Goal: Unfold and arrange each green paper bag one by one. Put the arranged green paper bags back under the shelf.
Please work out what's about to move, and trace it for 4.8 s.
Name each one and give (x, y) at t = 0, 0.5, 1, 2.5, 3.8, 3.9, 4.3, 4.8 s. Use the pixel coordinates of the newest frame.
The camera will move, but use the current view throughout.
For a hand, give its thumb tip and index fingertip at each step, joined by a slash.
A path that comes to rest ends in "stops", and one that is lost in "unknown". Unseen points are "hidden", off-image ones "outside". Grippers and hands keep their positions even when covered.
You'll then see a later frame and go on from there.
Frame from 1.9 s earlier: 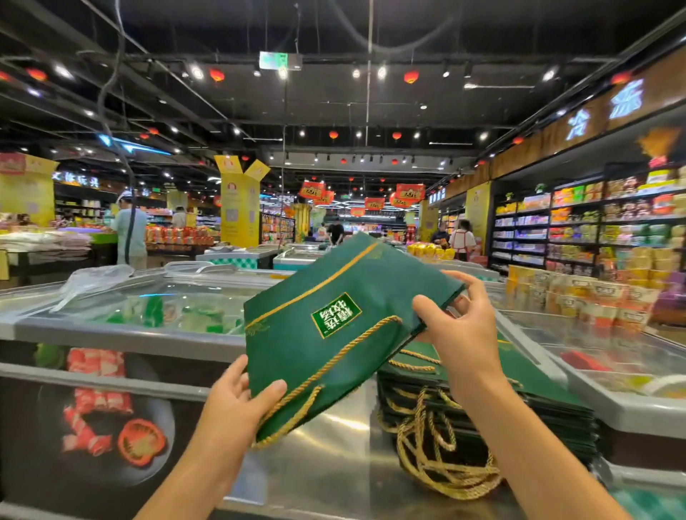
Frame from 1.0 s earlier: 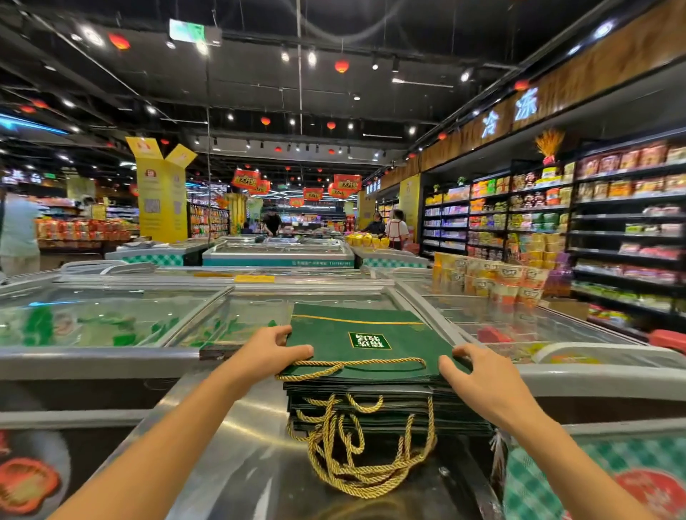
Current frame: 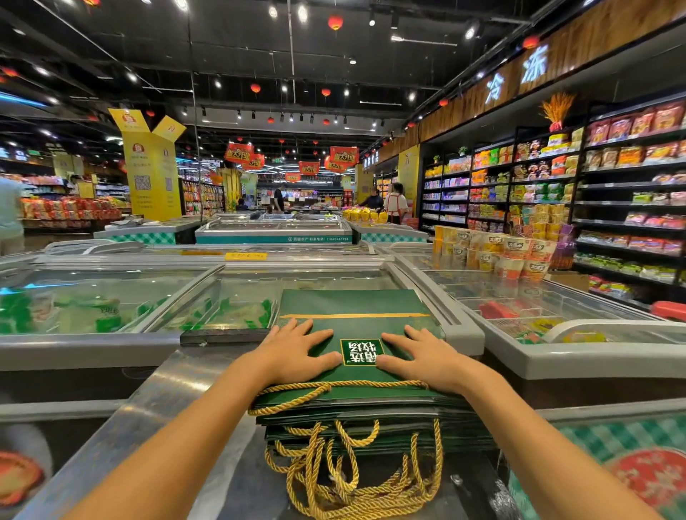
green paper bag with gold rope handles: (357, 345) (357, 345) (357, 345) (363, 353) (236, 333) (207, 342) (151, 384) (168, 412)
stack of large green paper bags: (357, 413) (357, 413) (357, 413) (363, 364) (233, 343) (203, 353) (144, 397) (162, 424)
left hand: (342, 353)/(334, 326) (341, 363)/(333, 333) (320, 302)/(323, 304) (295, 339)/(299, 347) (157, 307)/(162, 320) (120, 313)/(127, 329) (73, 355)/(75, 371) (93, 384)/(95, 397)
right hand: (376, 356)/(380, 330) (373, 365)/(378, 337) (393, 314)/(393, 317) (401, 311)/(447, 332) (293, 280)/(313, 304) (263, 292)/(286, 314) (221, 357)/(227, 351) (228, 384)/(251, 381)

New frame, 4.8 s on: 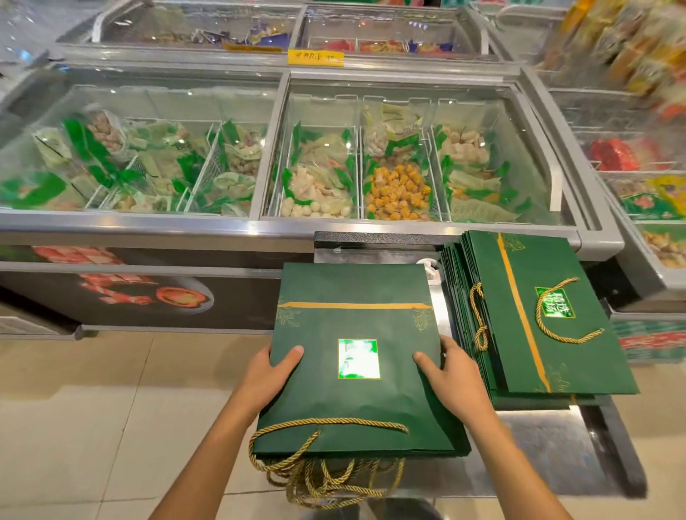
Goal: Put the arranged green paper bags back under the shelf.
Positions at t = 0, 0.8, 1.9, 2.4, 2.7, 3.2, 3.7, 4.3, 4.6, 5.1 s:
green paper bag with gold rope handles: (358, 356) (334, 354) (334, 354) (334, 354) (334, 354) (334, 354) (334, 354) hidden hidden hidden
stack of large green paper bags: (358, 367) (328, 365) (328, 365) (328, 365) (328, 365) (328, 365) (328, 365) (328, 365) (328, 365) (361, 446)
stack of small green paper bags: (541, 313) (541, 313) (541, 317) (555, 321) (565, 317) (574, 322) (497, 311) (369, 338) (367, 336) (361, 337)
left hand: (302, 347)/(298, 346) (446, 330)/(438, 312) (544, 310)/(468, 312) (553, 327)/(493, 312) (561, 329)/(524, 315) (562, 337)/(511, 317) (464, 325)/(428, 316) (335, 338)/(322, 343) (316, 310)/(296, 318) (324, 326)/(319, 346)
right hand: (415, 353)/(425, 339) (529, 340)/(530, 327) (577, 323)/(577, 309) (591, 330)/(587, 311) (603, 335)/(598, 314) (624, 324)/(603, 304) (543, 311)/(525, 299) (406, 330)/(406, 319) (420, 317)/(421, 311) (409, 326)/(412, 339)

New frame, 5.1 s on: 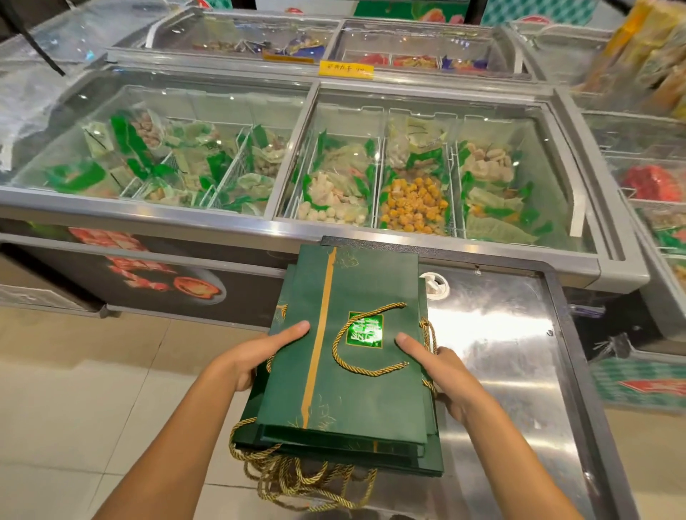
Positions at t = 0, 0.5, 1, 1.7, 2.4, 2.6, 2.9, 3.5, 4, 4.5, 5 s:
stack of large green paper bags: (341, 452) (347, 461) (310, 494) outside outside outside hidden hidden hidden hidden hidden
stack of small green paper bags: (350, 343) (347, 346) (233, 400) outside hidden hidden hidden hidden hidden hidden hidden
left hand: (313, 328)/(310, 347) (306, 334)/(307, 348) (161, 440)/(181, 437) outside unknown
right hand: (397, 337)/(403, 351) (394, 341)/(391, 351) (273, 362)/(271, 357) outside unknown

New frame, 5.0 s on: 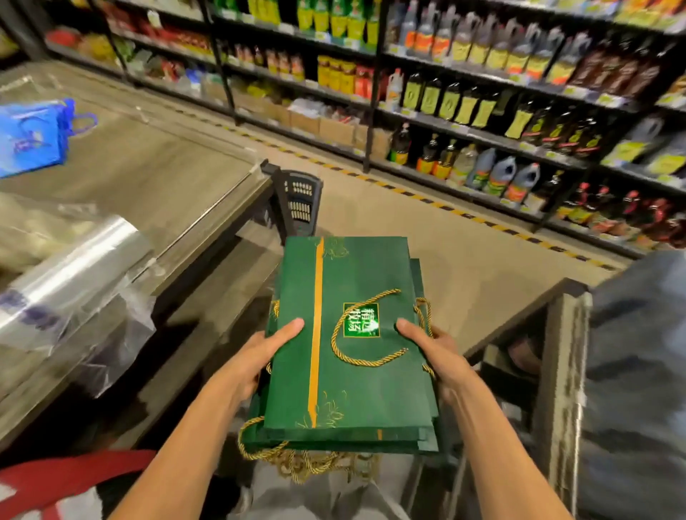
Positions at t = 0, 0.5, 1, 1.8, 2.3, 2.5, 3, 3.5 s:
stack of large green paper bags: (343, 443) (335, 376) (323, 383) (281, 353) (279, 350) (279, 350) (279, 351) (268, 345)
stack of small green paper bags: (348, 332) (326, 314) (307, 340) (255, 330) (254, 329) (255, 329) (253, 330) (245, 327)
left hand: (305, 320)/(300, 331) (298, 311)/(293, 325) (284, 346)/(284, 360) (240, 337)/(244, 346) (235, 342)/(244, 347) (238, 342)/(243, 350) (244, 349)/(244, 359) (233, 341)/(238, 348)
right hand: (395, 325)/(397, 325) (350, 300)/(357, 302) (322, 327)/(325, 326) (260, 313)/(269, 315) (260, 307)/(263, 309) (264, 308)/(266, 308) (270, 316)/(270, 321) (255, 309)/(260, 312)

